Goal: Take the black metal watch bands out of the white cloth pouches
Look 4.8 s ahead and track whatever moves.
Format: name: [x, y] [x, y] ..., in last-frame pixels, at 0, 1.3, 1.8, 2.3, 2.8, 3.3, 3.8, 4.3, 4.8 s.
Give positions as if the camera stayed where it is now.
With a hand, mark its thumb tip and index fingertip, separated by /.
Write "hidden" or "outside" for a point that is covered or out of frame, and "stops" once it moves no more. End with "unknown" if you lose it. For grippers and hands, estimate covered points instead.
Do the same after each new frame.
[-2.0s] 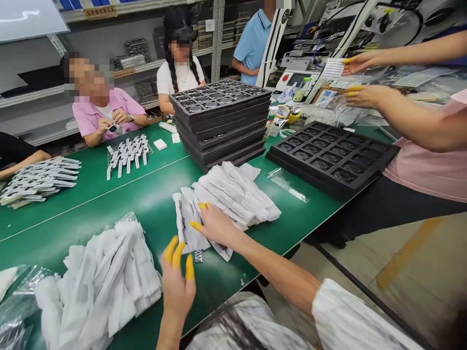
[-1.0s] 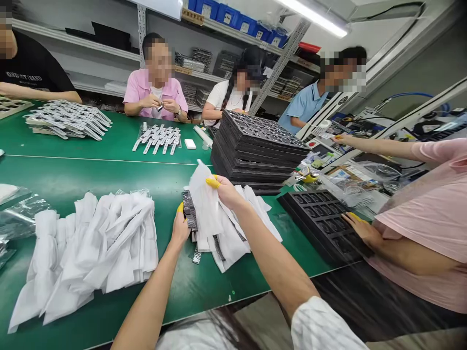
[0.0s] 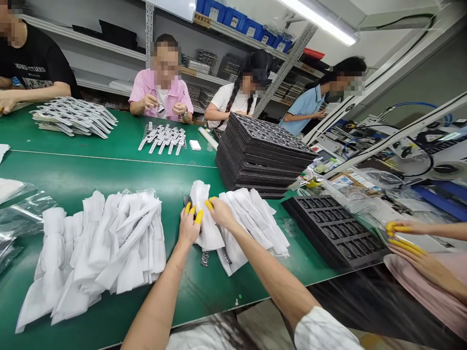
white cloth pouch: [207, 220] [244, 290] [232, 280] [220, 265] [228, 252] [238, 259] [251, 268] [240, 254] [250, 267]
bunch of black metal watch bands: [198, 243] [201, 207] [201, 207] [201, 207] [201, 207] [203, 212] stops
left hand: [199, 213]/[198, 206] [232, 250]/[229, 234] [222, 232]/[226, 229] [221, 229]/[219, 222] [211, 220]/[208, 225] [213, 232]/[206, 218] [227, 226]/[222, 229] [225, 228]/[221, 225] [224, 230]/[222, 215]
right hand: [207, 201]/[212, 207] [255, 284]/[268, 274] unknown

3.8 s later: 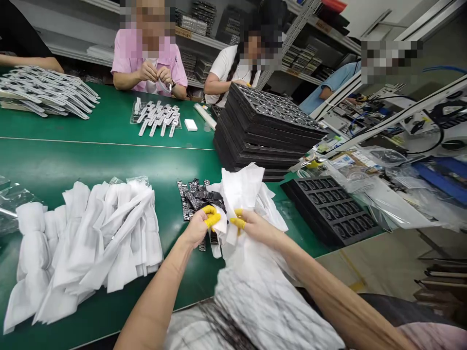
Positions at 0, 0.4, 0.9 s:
white cloth pouch: [250, 258] [238, 243] [248, 255]
left hand: [225, 216]/[219, 217] [222, 217]/[218, 213] [221, 218]/[220, 203]
right hand: [230, 220]/[236, 228] [232, 197]/[235, 200] unknown

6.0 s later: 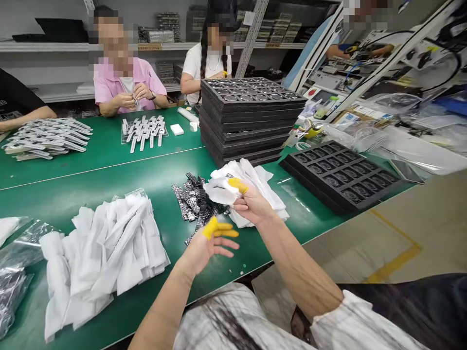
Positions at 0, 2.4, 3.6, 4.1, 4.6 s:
white cloth pouch: [223, 190] [224, 210] [250, 189] [281, 178] [272, 171]
right hand: [226, 186]/[230, 188] [228, 212]/[231, 208] [257, 163]/[262, 167] [273, 131]/[283, 135] [284, 141]/[294, 149]

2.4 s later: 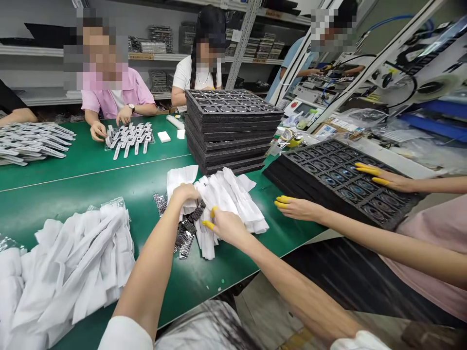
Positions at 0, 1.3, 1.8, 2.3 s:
white cloth pouch: [204, 222] [226, 200] [250, 191] [241, 185]
right hand: [207, 223]/[212, 219] [231, 175]/[237, 179] [239, 146]/[249, 149] [251, 155]/[260, 163]

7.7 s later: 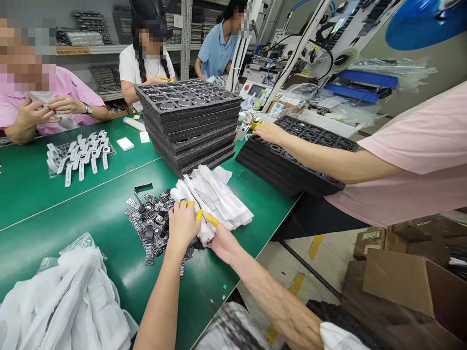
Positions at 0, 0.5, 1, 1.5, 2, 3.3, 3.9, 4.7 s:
bundle of white pouches with bands: [213, 199] [213, 200] [212, 199] [203, 187] [182, 209] [175, 210] [172, 213] [175, 199]
left hand: [198, 212]/[194, 204] [188, 216]/[192, 210] [188, 217]/[190, 208] [167, 195]/[180, 190] [177, 200]/[167, 191] [154, 207]/[158, 190] [155, 208]/[162, 191] [161, 203]/[162, 191]
right hand: [203, 216]/[203, 217] [198, 224]/[203, 218] [197, 215]/[197, 215] [207, 208]/[204, 188] [178, 209]/[189, 202] [173, 190]/[176, 193] [167, 188]/[180, 190] [182, 166]/[191, 165]

